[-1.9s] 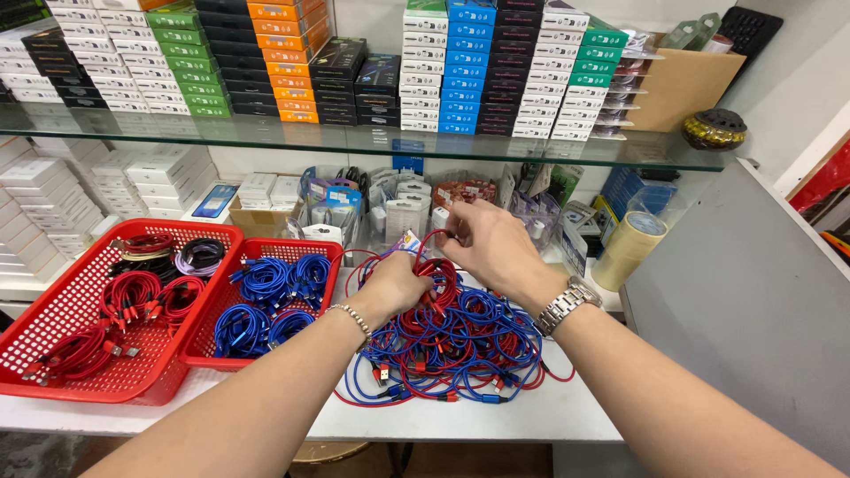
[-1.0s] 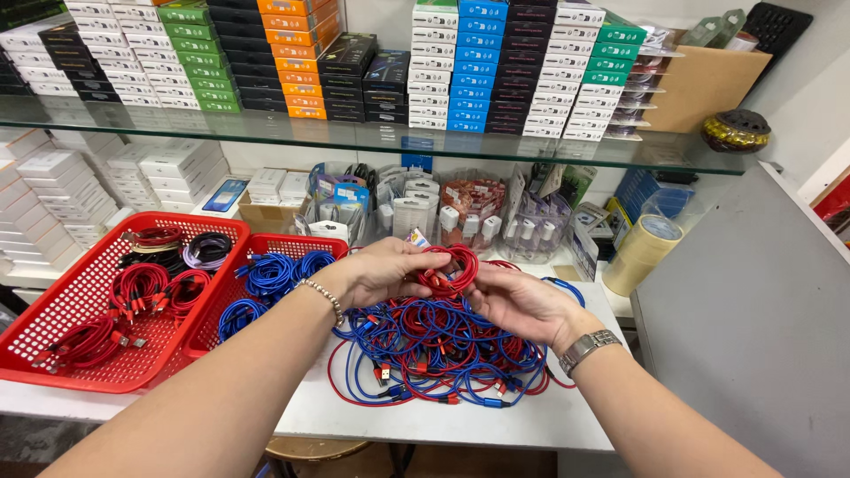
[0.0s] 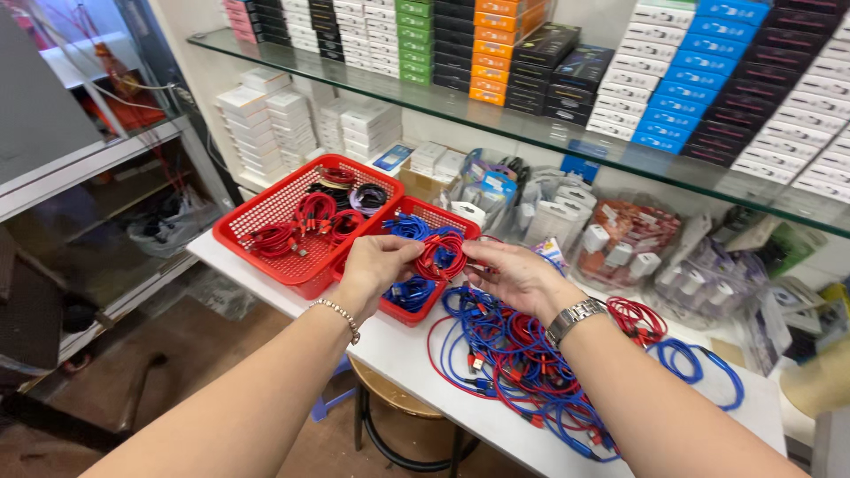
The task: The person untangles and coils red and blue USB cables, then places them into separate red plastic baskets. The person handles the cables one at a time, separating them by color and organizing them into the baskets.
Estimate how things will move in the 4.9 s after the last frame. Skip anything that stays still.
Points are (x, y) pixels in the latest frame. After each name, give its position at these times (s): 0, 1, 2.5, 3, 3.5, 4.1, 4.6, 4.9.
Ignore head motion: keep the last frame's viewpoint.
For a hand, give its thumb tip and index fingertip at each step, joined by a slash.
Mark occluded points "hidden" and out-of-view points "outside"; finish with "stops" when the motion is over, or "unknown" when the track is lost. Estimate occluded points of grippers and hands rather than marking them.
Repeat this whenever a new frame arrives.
red USB cable: (442, 258) (222, 204) (297, 238) stops
blue USB cable: hidden hidden hidden (577, 290) (633, 254) (641, 263) (634, 254) (652, 256)
left hand: (419, 247)/(422, 251) (236, 215)/(236, 214) (511, 253)/(506, 254) (563, 298)/(572, 268) (630, 250)/(612, 248) (601, 255)/(588, 256) (625, 220)/(619, 211) (589, 236)/(576, 213)
right hand: (468, 247)/(463, 247) (286, 217)/(288, 214) (536, 289)/(538, 282) (589, 309)/(591, 299) (639, 275)/(658, 252) (671, 284)/(689, 288) (626, 301)/(625, 308) (678, 281)/(659, 286)

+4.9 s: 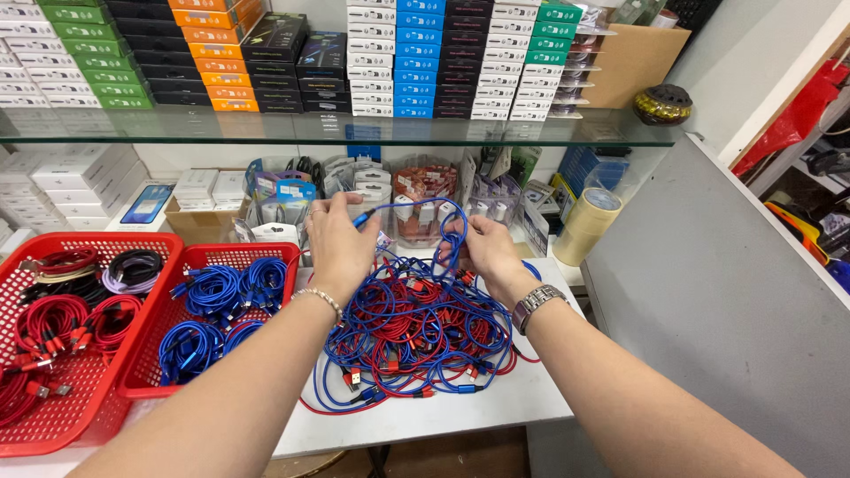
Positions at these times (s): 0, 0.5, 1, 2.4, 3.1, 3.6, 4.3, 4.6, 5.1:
blue USB cable: (432, 212) (430, 252) (406, 254) (447, 247) (427, 220) (407, 196) (393, 265) (367, 252) (403, 271)
left hand: (378, 218)/(358, 201) (433, 273)/(432, 257) (381, 238)/(390, 248) (425, 280)/(418, 299) (361, 300)/(367, 285) (337, 177)/(347, 185) (391, 223)/(403, 235) (408, 263)/(403, 248) (401, 259)/(404, 266)
right hand: (457, 224)/(448, 233) (447, 242)/(433, 251) (473, 230)/(465, 242) (515, 209)/(498, 206) (507, 182)/(490, 183) (502, 233)/(483, 247) (416, 295)/(407, 297) (428, 292)/(424, 307) (417, 296)/(418, 317)

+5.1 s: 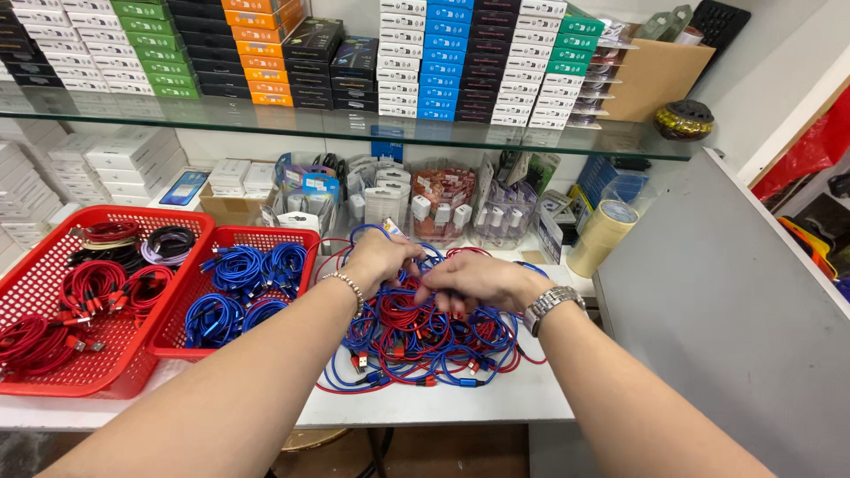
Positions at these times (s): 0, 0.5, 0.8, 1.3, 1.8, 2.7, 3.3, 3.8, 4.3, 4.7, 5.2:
blue USB cable: (418, 259) (451, 255) (421, 293) (376, 216) (358, 221) (388, 268) (423, 245) (430, 230) (404, 232) (398, 201) (393, 233)
left hand: (417, 248)/(420, 255) (436, 249)/(439, 257) (371, 200)/(378, 226) (330, 165)/(360, 197) (404, 248)/(401, 266) (333, 205)/(355, 217) (382, 211)/(392, 234) (416, 214)/(418, 236) (400, 223)/(399, 241) (351, 206)/(363, 230) (388, 219)/(384, 242)
right hand: (431, 282)/(430, 303) (495, 255)/(473, 275) (479, 338)/(480, 354) (425, 257)/(423, 278) (382, 222)/(366, 240) (479, 336)/(467, 365) (489, 286)/(473, 301) (437, 246)/(419, 255) (416, 233)/(410, 251) (479, 187)/(468, 194) (403, 237)/(399, 248)

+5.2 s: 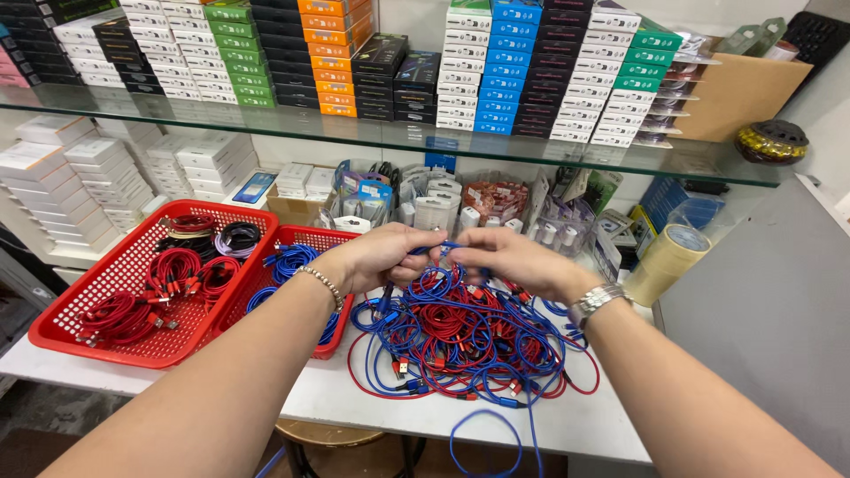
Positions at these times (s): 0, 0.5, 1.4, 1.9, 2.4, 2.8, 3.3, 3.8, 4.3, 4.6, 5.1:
blue USB cable: (445, 248) (433, 263) (426, 236) (375, 234) (440, 257) (450, 230) (435, 257) (440, 224) (447, 253) (441, 217) (439, 267)
left hand: (442, 233)/(435, 256) (440, 250)/(447, 284) (433, 227)/(445, 230) (350, 175)/(370, 174) (454, 239)/(471, 257) (445, 178)/(465, 184) (440, 244)/(453, 265) (439, 180)/(459, 190) (445, 219)/(453, 254) (426, 178)/(446, 181) (447, 240)/(450, 275)
right hand: (455, 253)/(450, 263) (457, 254)/(453, 266) (466, 237)/(440, 257) (423, 390)/(419, 405) (510, 185)/(496, 203) (448, 274)/(427, 281) (477, 218)/(465, 235) (441, 284)/(420, 290) (499, 222)/(484, 234) (457, 271)/(440, 280) (477, 246)/(466, 259)

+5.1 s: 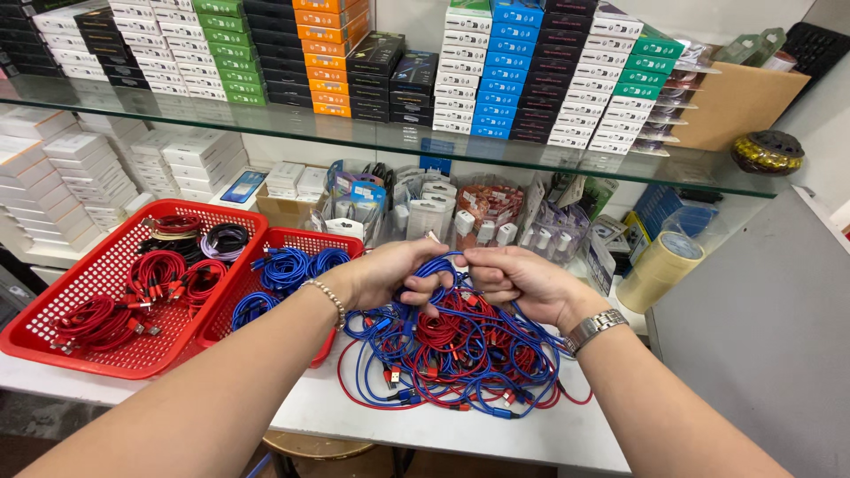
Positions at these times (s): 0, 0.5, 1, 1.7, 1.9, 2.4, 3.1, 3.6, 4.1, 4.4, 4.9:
blue USB cable: (433, 274) (423, 242) (442, 283) (449, 262) (449, 256) (457, 268) (427, 270) (365, 289) (244, 298) stops
left hand: (442, 246)/(444, 281) (430, 203)/(443, 216) (444, 246)/(436, 267) (439, 244)/(440, 250) (437, 244)/(432, 256) (445, 258)/(446, 265) (416, 264)/(407, 267) (358, 282)/(351, 289) (226, 289)/(216, 276) (222, 305)/(217, 289) (240, 280)/(237, 283)
right hand: (472, 252)/(460, 265) (437, 304)/(423, 309) (489, 268)/(477, 275) (465, 260)/(457, 281) (475, 270)/(463, 272) (488, 267)/(473, 272) (422, 295)/(420, 276) (379, 277)/(375, 273) (271, 289)/(273, 285) (263, 292)/(269, 287) (263, 282)/(273, 277)

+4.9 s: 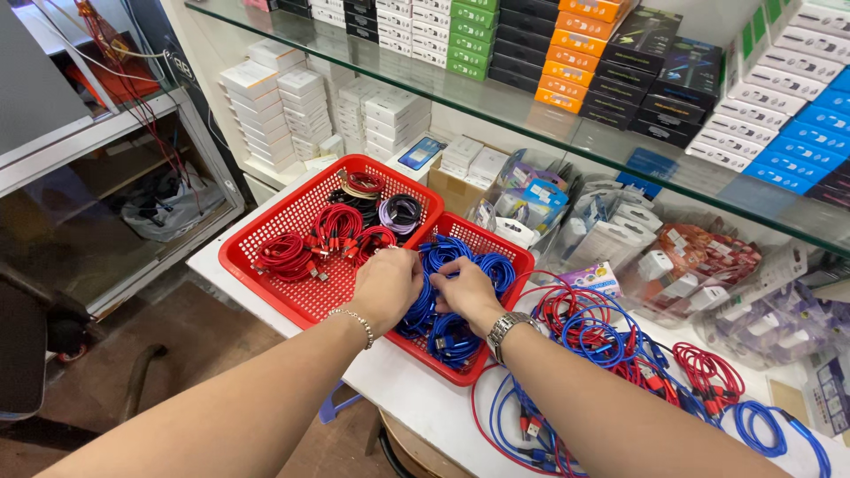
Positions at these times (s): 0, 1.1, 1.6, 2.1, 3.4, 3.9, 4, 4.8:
red USB cable: hidden (641, 421) (641, 421) (625, 407) (743, 357) (716, 371) (708, 370) (708, 375)
left hand: (417, 273)/(413, 275) (650, 393)/(643, 388) (624, 381)/(616, 376) (598, 365)/(591, 360) (658, 326)/(676, 257) (657, 346)/(663, 338) (645, 343)/(649, 331) (661, 355)/(655, 342)
right hand: (433, 278)/(441, 275) (635, 414)/(632, 398) (629, 434)/(645, 405) (621, 428)/(630, 405) (780, 349)/(763, 342) (770, 405)/(758, 362) (751, 403)/(753, 362) (739, 369)/(716, 357)

